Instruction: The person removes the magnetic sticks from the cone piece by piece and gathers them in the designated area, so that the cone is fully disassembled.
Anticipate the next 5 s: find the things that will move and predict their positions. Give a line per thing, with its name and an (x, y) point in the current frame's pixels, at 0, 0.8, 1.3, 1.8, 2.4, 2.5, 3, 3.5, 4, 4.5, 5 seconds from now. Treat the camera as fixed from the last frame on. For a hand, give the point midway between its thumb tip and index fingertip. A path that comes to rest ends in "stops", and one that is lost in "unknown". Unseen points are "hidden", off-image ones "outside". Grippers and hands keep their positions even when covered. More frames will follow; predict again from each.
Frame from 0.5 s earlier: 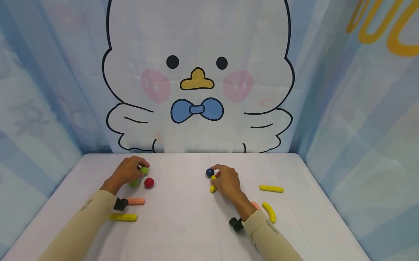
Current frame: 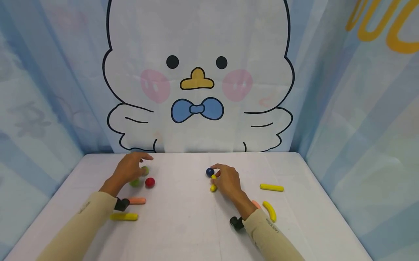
dark blue magnetic ball: (210, 173) (203, 177) (201, 180) stops
curved yellow magnetic stick: (214, 183) (213, 186) (212, 187) (212, 191) (227, 191) (231, 191) (243, 201) (245, 209) stops
left hand: (153, 165) (198, 175) (205, 180) stops
right hand: (212, 173) (211, 178) (210, 183) (211, 187) (226, 187) (229, 188) (241, 196) (242, 205) (242, 206) stops

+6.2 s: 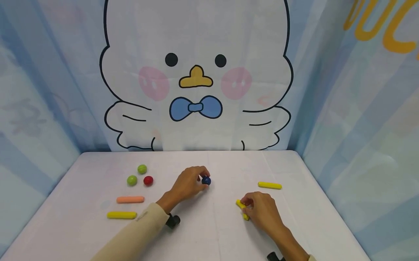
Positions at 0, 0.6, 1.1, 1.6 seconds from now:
dark blue magnetic ball: (206, 181) (180, 172) (157, 167) (154, 167)
left hand: (210, 181) (184, 172) (162, 167) (158, 167)

